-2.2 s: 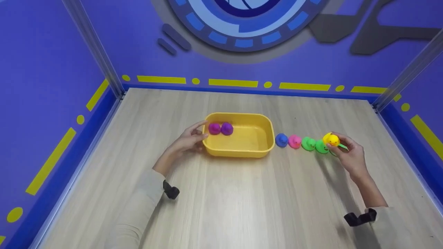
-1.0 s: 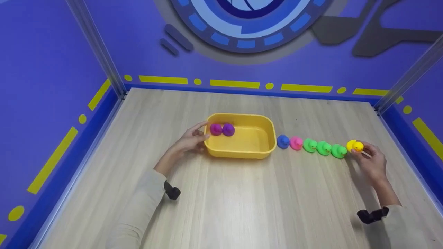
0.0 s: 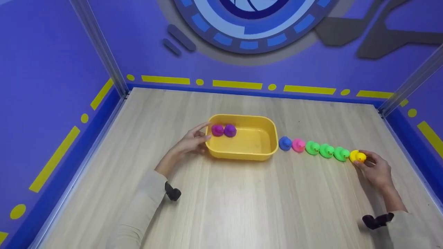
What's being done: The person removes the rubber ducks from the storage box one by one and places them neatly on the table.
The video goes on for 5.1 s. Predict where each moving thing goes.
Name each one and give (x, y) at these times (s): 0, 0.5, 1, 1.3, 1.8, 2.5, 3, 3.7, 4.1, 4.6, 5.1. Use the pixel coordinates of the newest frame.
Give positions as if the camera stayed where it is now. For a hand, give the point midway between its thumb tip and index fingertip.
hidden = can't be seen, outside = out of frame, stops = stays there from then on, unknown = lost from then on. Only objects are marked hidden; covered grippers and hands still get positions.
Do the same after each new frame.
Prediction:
right hand: (358, 158) (360, 158) (357, 148) (339, 140) (306, 132) (274, 126) (261, 124) (244, 128) (237, 132) (231, 135) (234, 138)

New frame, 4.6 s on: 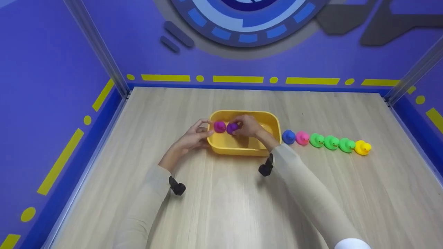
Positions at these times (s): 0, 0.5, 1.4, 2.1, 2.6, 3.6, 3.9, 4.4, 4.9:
purple rubber duck: (233, 129) (235, 130) (245, 127) (262, 127) (275, 125) (294, 124) (303, 123) (318, 124) (335, 122)
right hand: (234, 131) (237, 133) (245, 132) (263, 133) (276, 130) (295, 128) (304, 127) (319, 128) (336, 125)

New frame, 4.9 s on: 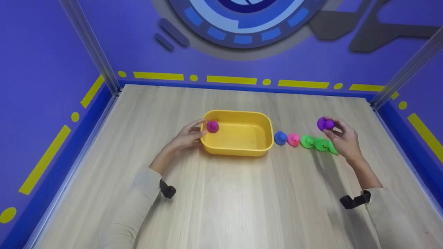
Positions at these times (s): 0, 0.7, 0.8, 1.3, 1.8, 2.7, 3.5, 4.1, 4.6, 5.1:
purple rubber duck: (325, 124) (349, 127) (351, 128) (361, 133) (368, 141) (367, 152) stops
right hand: (326, 127) (349, 130) (352, 131) (361, 135) (368, 143) (369, 153) (366, 153) (368, 152) (366, 145) (353, 138)

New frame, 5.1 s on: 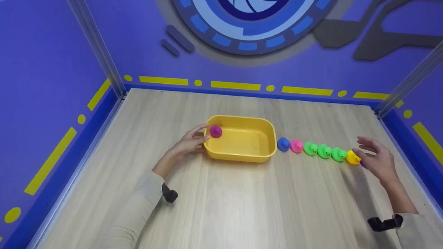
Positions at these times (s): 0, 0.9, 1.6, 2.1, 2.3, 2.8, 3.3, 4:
right hand: (357, 146) (324, 143) (307, 142) (289, 135) (282, 134) (267, 132) (255, 128) (238, 132)

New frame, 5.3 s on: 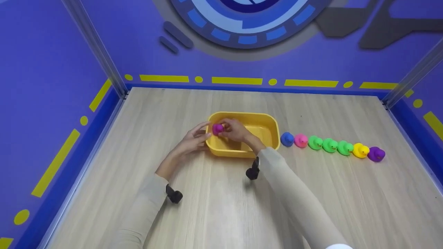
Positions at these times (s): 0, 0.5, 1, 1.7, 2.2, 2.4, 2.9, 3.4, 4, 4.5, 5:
magenta rubber duck: (218, 129) (217, 131) (219, 132) (227, 130) (228, 129) (229, 130) (232, 135) (239, 134) (248, 134) (255, 130) (264, 130)
right hand: (221, 133) (220, 134) (221, 136) (227, 135) (227, 133) (228, 135) (231, 140) (239, 139) (247, 138) (254, 135) (263, 134)

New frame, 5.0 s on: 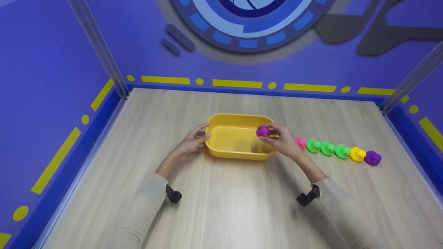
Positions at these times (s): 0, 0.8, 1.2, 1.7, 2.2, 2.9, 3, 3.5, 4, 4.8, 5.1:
magenta rubber duck: (263, 132) (278, 131) (287, 129) (297, 130) (305, 133) (320, 137) (323, 137) (341, 138) (356, 137) (379, 146) (382, 149)
right hand: (262, 136) (277, 133) (286, 131) (297, 133) (305, 135) (320, 139) (323, 139) (340, 142) (356, 139) (377, 146) (380, 150)

